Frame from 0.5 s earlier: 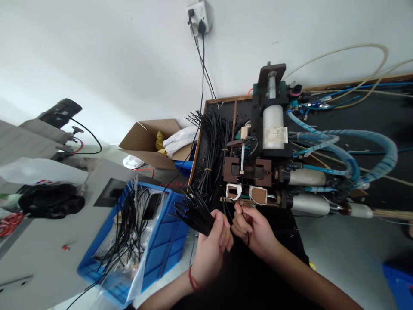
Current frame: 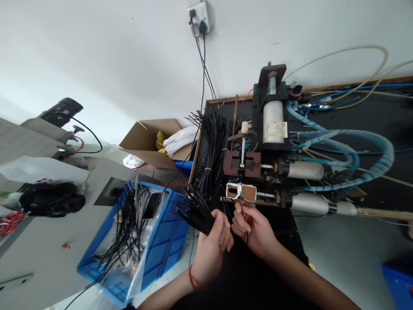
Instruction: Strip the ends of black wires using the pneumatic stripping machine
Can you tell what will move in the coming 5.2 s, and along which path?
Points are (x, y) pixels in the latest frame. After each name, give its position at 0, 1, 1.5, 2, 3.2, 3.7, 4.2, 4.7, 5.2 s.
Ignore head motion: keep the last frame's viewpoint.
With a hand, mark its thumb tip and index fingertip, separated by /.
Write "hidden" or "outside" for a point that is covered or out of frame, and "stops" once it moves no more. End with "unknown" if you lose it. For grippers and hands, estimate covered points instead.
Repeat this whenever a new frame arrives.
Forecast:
bundle of black wires: (201, 218) (223, 229) (218, 226) (203, 220) (205, 218) (207, 218) (206, 223) stops
single black wire: hidden (249, 235) (250, 217) (259, 213) (245, 212) (244, 212) (246, 213) (246, 212) (243, 213)
left hand: (222, 210)/(226, 226) (249, 239)/(251, 261) (249, 234)/(253, 249) (226, 213)/(234, 225) (229, 214)/(235, 227) (231, 213)/(236, 227) (231, 223)/(239, 239) (234, 225)/(240, 241) (235, 224)/(241, 241)
right hand: (240, 205)/(239, 212) (242, 219)/(235, 233) (248, 222)/(244, 235) (258, 213)/(251, 226) (243, 212)/(239, 220) (242, 214)/(240, 223) (244, 214)/(241, 222) (245, 209)/(241, 218) (241, 208)/(236, 216)

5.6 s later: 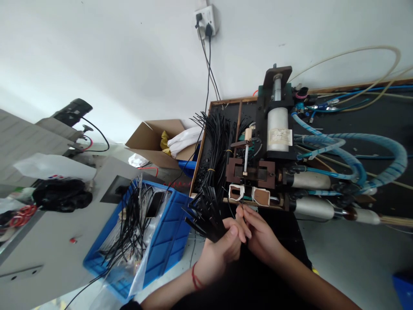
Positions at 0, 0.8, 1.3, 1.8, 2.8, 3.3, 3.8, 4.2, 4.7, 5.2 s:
bundle of black wires: (210, 223) (212, 223) (213, 222) (214, 222) (220, 222) (220, 221) (211, 213) (204, 220) (196, 221) (197, 222)
single black wire: (244, 214) (240, 213) (230, 210) hidden hidden hidden hidden hidden hidden hidden
single black wire: hidden hidden hidden hidden (246, 215) (246, 213) (258, 217) (234, 223) (244, 235) (246, 215)
left hand: (236, 225)/(242, 242) (237, 229)/(244, 243) (232, 231)/(232, 239) (237, 231)/(232, 241) (248, 233)/(244, 238) (248, 229)/(242, 243) (233, 213)/(238, 225) (225, 215)/(229, 226) (219, 215)/(224, 218) (221, 217)/(226, 229)
right hand: (243, 209)/(239, 217) (241, 217)/(239, 223) (231, 219)/(237, 231) (239, 216)/(253, 231) (244, 223)/(245, 237) (243, 219)/(249, 234) (257, 222)/(250, 232) (237, 228)/(244, 244) (245, 242)/(245, 255) (245, 210)/(242, 218)

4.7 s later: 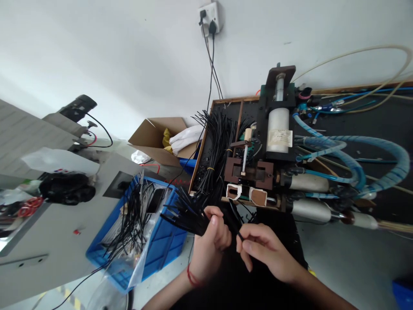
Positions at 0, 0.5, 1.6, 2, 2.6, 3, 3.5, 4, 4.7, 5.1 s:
bundle of black wires: (192, 218) (194, 219) (197, 220) (196, 224) (210, 231) (221, 233) (220, 231) (201, 219) (195, 215) (195, 215)
single black wire: (239, 234) (243, 214) (233, 213) (225, 210) hidden hidden hidden hidden hidden hidden
single black wire: hidden hidden hidden hidden hidden hidden (246, 230) (244, 227) (236, 240) (236, 222)
left hand: (216, 213)/(220, 216) (217, 215)/(222, 227) (221, 222)/(220, 229) (221, 241)/(217, 235) (237, 265)/(227, 249) (243, 265)/(233, 265) (248, 249)/(242, 257) (220, 217)/(228, 233) (220, 212)/(217, 228) (219, 212)/(219, 226)
right hand: (240, 240)/(239, 253) (241, 210)/(238, 217) (231, 214)/(238, 230) (228, 217)/(244, 233) (243, 217)/(245, 231) (234, 238)/(237, 249) (243, 233)/(239, 243) (245, 237)/(246, 251) (244, 251)/(247, 267) (247, 227)/(247, 244)

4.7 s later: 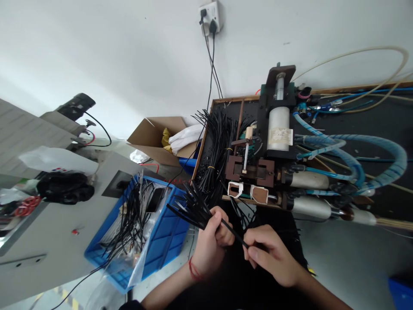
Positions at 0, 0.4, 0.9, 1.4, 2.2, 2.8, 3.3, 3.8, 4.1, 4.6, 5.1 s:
bundle of black wires: (197, 213) (196, 212) (195, 214) (196, 215) (192, 218) (194, 220) (195, 218) (202, 212) (201, 217) (201, 217) (210, 216)
single black wire: (237, 237) (238, 219) (237, 218) (237, 218) (250, 219) (243, 214) (242, 212) (241, 210) (228, 204) (229, 207) hidden
left hand: (222, 209)/(218, 226) (221, 209)/(220, 224) (221, 213)/(220, 226) (221, 214)/(222, 226) (214, 217)/(222, 228) (221, 222)/(220, 230) (216, 221)/(221, 226) (220, 215)/(223, 224) (225, 222)/(223, 227) (223, 222)/(223, 228) (232, 223)/(233, 229)
right hand: (246, 247)/(249, 263) (249, 224)/(249, 241) (248, 223)/(249, 239) (246, 222)/(249, 236) (251, 222)/(247, 234) (243, 203)/(238, 210) (240, 203)/(236, 211) (240, 216)/(234, 228) (229, 219)/(238, 231) (244, 222)/(248, 234) (238, 220)/(233, 231)

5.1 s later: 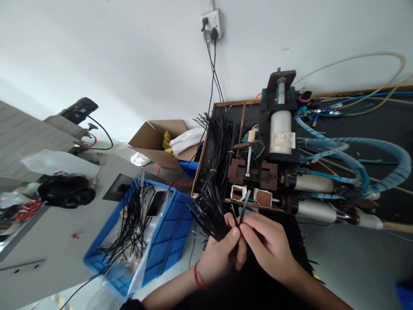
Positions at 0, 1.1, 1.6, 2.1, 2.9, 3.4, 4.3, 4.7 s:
bundle of black wires: (214, 220) (201, 214) (201, 214) (204, 223) (211, 222) (213, 224) (176, 214) (174, 218)
single black wire: (244, 209) (249, 213) (246, 214) (236, 213) hidden hidden hidden hidden
single black wire: hidden hidden hidden hidden (245, 223) (260, 239) (249, 213) (248, 211)
left hand: (236, 227)/(238, 233) (224, 213)/(227, 223) (226, 215)/(226, 227) (231, 225)/(228, 236) (243, 232)/(238, 242) (242, 230)/(248, 249) (202, 203)/(208, 228) (203, 206)/(210, 233)
right hand: (242, 224)/(238, 236) (250, 209)/(245, 218) (246, 208)/(240, 218) (237, 215)/(231, 225) (245, 228)/(241, 232) (261, 235)/(251, 242) (247, 213)/(243, 224) (248, 208)/(241, 216)

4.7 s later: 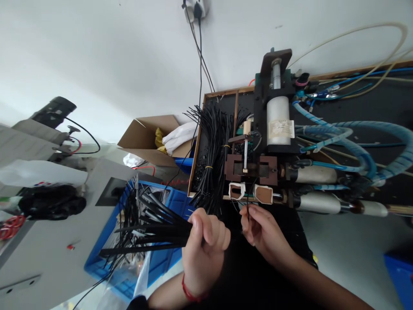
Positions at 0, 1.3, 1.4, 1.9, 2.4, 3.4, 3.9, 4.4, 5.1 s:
bundle of black wires: (165, 231) (191, 227) (192, 226) (197, 226) (198, 224) (196, 223) (197, 224) (202, 228) (229, 230)
single black wire: (248, 209) (246, 203) (246, 203) (249, 200) (247, 200) (245, 203) (245, 204) (237, 211) hidden
left hand: (198, 212)/(207, 243) (225, 221)/(231, 252) (227, 222)/(232, 252) (232, 223)/(239, 252) (232, 220)/(239, 249) (226, 220)/(231, 249) (227, 221)/(231, 248) (234, 227)/(234, 258) (262, 238)/(253, 264)
right hand: (247, 206)/(241, 215) (247, 203)/(253, 219) (248, 204)/(254, 219) (251, 204)/(257, 219) (249, 203)/(255, 219) (245, 204)/(251, 219) (245, 204)/(251, 219) (239, 221)/(237, 236) (259, 225)/(249, 226)

